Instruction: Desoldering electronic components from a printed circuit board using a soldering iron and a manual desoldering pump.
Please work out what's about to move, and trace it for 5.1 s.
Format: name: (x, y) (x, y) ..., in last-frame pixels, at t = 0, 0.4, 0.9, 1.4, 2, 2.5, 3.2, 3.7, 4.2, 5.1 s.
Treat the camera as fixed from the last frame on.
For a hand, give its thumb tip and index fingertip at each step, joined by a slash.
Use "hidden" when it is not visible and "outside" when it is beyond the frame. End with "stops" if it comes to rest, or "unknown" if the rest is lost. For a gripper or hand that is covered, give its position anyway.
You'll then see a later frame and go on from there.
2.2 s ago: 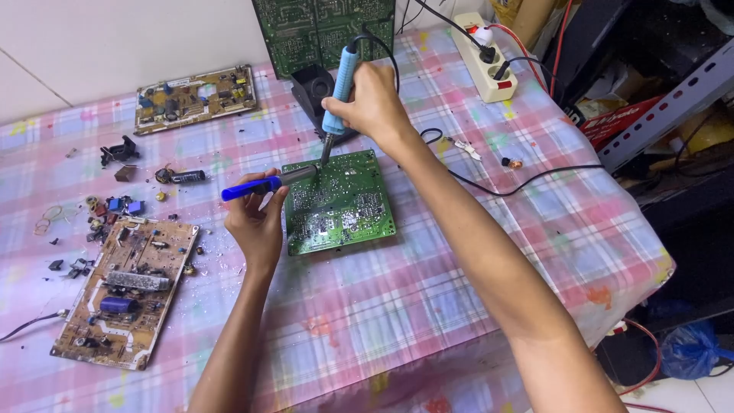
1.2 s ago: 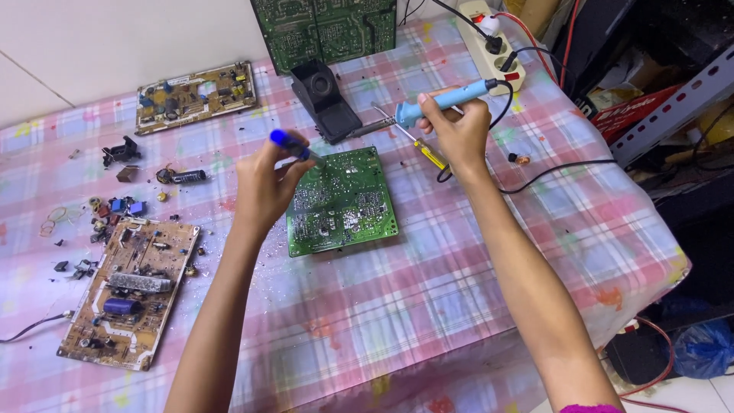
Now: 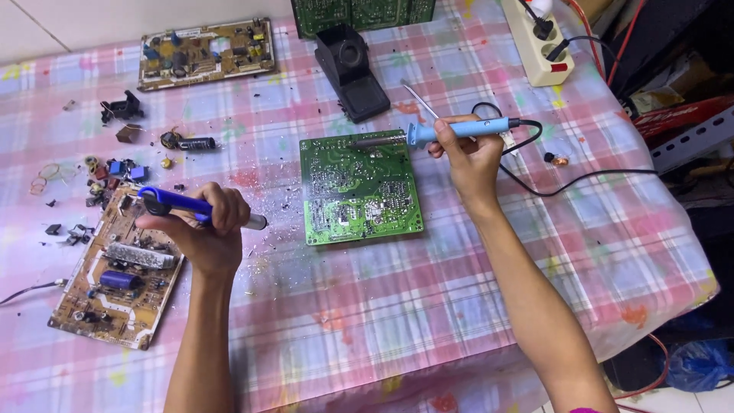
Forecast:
light blue soldering iron: (435, 132) (427, 128) (352, 73) (341, 76) (325, 80) (341, 74) (342, 78) (370, 80) (371, 63) (507, 132)
blue desoldering pump: (204, 210) (214, 212) (185, 208) (206, 183) (246, 183) (244, 187) (251, 190) (262, 196) (256, 197) (255, 192)
small square green circuit board: (360, 186) (360, 186) (360, 186) (360, 186) (360, 186) (360, 186) (360, 186) (370, 186) (346, 197) (346, 197)
left hand: (142, 228)/(218, 225) (184, 209)/(225, 194) (172, 205)/(147, 210) (219, 182)/(201, 166) (263, 178)/(247, 170) (261, 182)/(246, 174) (270, 186)/(252, 178) (282, 191)/(264, 181) (273, 193)/(257, 183) (272, 187)/(256, 177)
right hand: (436, 121)/(437, 123) (422, 115)/(426, 122) (340, 73)/(352, 70) (332, 78)/(335, 74) (322, 90)/(325, 74) (327, 73)/(346, 56) (330, 72)/(341, 66) (355, 77)/(362, 70) (347, 51)/(371, 50) (515, 110)/(522, 121)

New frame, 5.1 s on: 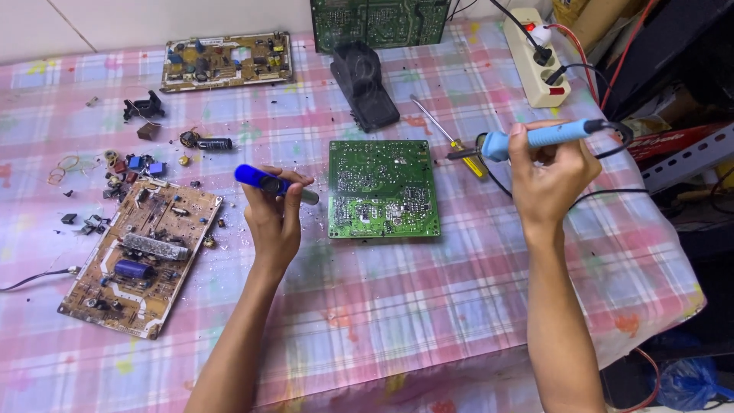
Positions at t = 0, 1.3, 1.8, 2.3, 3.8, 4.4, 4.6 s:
light blue soldering iron: (514, 142) (443, 144) (438, 157) (432, 160) (434, 162) (475, 142) (478, 142)
blue desoldering pump: (279, 186) (242, 177) (287, 176) (300, 179) (310, 176) (344, 109) (328, 105)
left hand: (295, 183)/(281, 173) (264, 178)/(245, 161) (306, 179)/(285, 170) (314, 183)/(295, 173) (323, 181)/(306, 170) (362, 121)/(345, 97) (346, 110)/(327, 93)
right hand: (521, 122)/(527, 133) (436, 138)/(446, 136) (438, 151)/(440, 147) (434, 154)/(435, 150) (435, 154)/(437, 150) (485, 135)/(485, 133) (488, 135)/(488, 133)

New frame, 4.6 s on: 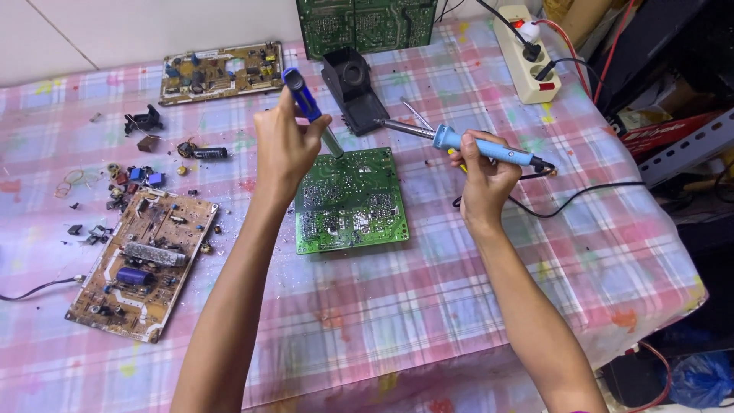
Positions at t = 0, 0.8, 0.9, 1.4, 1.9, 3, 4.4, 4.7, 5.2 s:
light blue soldering iron: (459, 141) (431, 156) (429, 157) (428, 156) (421, 159) (416, 159) (415, 155) (412, 133) (405, 122)
blue desoldering pump: (311, 111) (224, 209) (226, 213) (202, 216) (238, 193) (287, 180) (292, 180) (289, 181) (283, 180)
left hand: (329, 115)/(309, 100) (187, 222)/(243, 218) (188, 218)/(243, 227) (191, 208)/(173, 220) (262, 186)/(240, 169) (301, 184)/(282, 177) (303, 185)/(285, 176) (299, 187)/(281, 178) (294, 185)/(277, 176)
right hand: (467, 134)/(468, 132) (431, 147)/(433, 144) (428, 149)/(432, 144) (431, 152)/(435, 146) (423, 153)/(427, 148) (418, 151)/(421, 148) (418, 146)/(420, 147) (410, 120)/(415, 127) (403, 105)/(405, 114)

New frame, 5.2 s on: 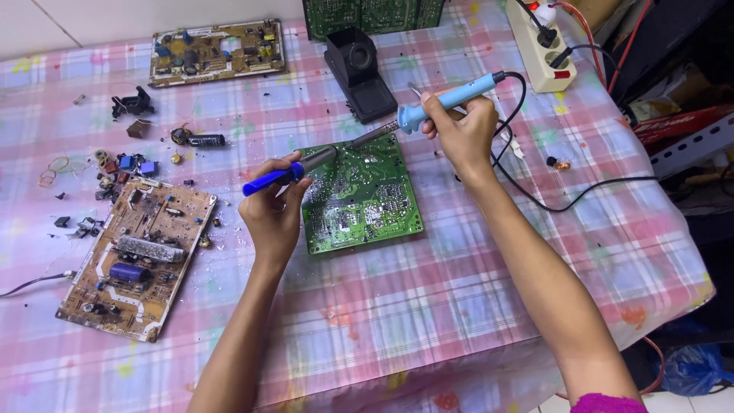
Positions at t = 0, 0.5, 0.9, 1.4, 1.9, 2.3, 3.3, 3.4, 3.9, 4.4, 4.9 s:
light blue soldering iron: (423, 111) (413, 106) (412, 106) (422, 109) (482, 92) (481, 110) (450, 134) (450, 134) (451, 134) (445, 137) (444, 136)
blue desoldering pump: (292, 172) (292, 171) (292, 171) (297, 170) (336, 115) (314, 95) (241, 202) (226, 200) (216, 201) (244, 183) (299, 197)
left hand: (304, 178)/(286, 168) (303, 177)/(284, 166) (305, 177)/(287, 165) (308, 177)/(290, 165) (355, 137)/(342, 116) (328, 97)/(305, 77) (221, 187)/(237, 180) (209, 189)/(202, 171) (207, 193)/(193, 190) (265, 174)/(250, 163) (323, 198)/(316, 190)
right hand: (422, 92)/(423, 102) (411, 92)/(412, 95) (411, 93)/(412, 94) (422, 96)/(420, 108) (488, 77)/(488, 82) (493, 95)/(487, 107) (455, 120)/(455, 122) (456, 120)/(455, 122) (459, 120)/(458, 124) (448, 123)/(450, 124) (451, 123)/(452, 122)

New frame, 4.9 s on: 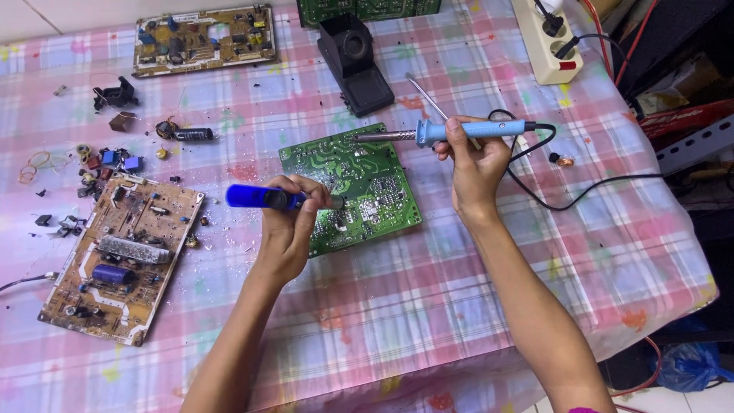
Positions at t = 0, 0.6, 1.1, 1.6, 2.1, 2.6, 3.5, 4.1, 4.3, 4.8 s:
light blue soldering iron: (443, 133) (428, 140) (427, 139) (383, 92) (373, 81) (378, 78) (356, 77) (359, 77) (352, 80) (344, 85)
blue desoldering pump: (287, 200) (271, 197) (288, 202) (297, 206) (286, 203) stops
left hand: (313, 200)/(304, 191) (292, 198)/(283, 187) (313, 206)/(304, 194) (324, 205)/(315, 201) (311, 205)/(300, 201) stops
right hand: (450, 119)/(451, 118) (429, 130)/(431, 129) (427, 126)/(428, 128) (373, 82)/(378, 87) (353, 74)/(372, 87) (359, 76)/(380, 84) (344, 80)/(350, 76) (343, 80)/(355, 78) (340, 89)/(344, 80) (332, 96)/(335, 82)

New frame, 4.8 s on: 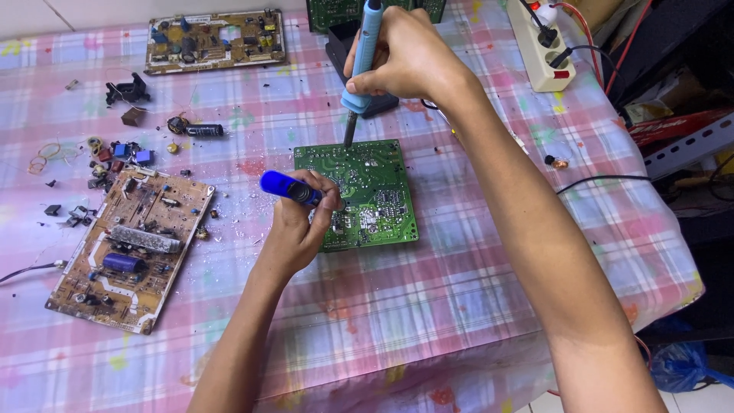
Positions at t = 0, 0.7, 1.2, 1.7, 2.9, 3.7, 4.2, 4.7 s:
light blue soldering iron: (360, 83) (360, 73) (371, 78) (416, 105) (492, 119) (497, 125) (469, 134) (458, 136)
blue desoldering pump: (305, 193) (305, 194) (301, 178) (292, 160) (367, 93) (200, 172) (211, 196) (192, 182)
left hand: (328, 195)/(321, 190) (329, 195)/(322, 191) (317, 179)/(303, 147) (306, 167)/(290, 152) (378, 118)/(365, 96) (194, 159)/(197, 154) (196, 182)/(178, 183) (183, 173)/(154, 181)
right hand: (349, 93)/(352, 80) (341, 77)/(373, 73) (353, 83)/(364, 79) (409, 109)/(410, 95) (494, 110)/(499, 108) (503, 112)/(508, 110) (475, 126)/(478, 123) (464, 129)/(468, 127)

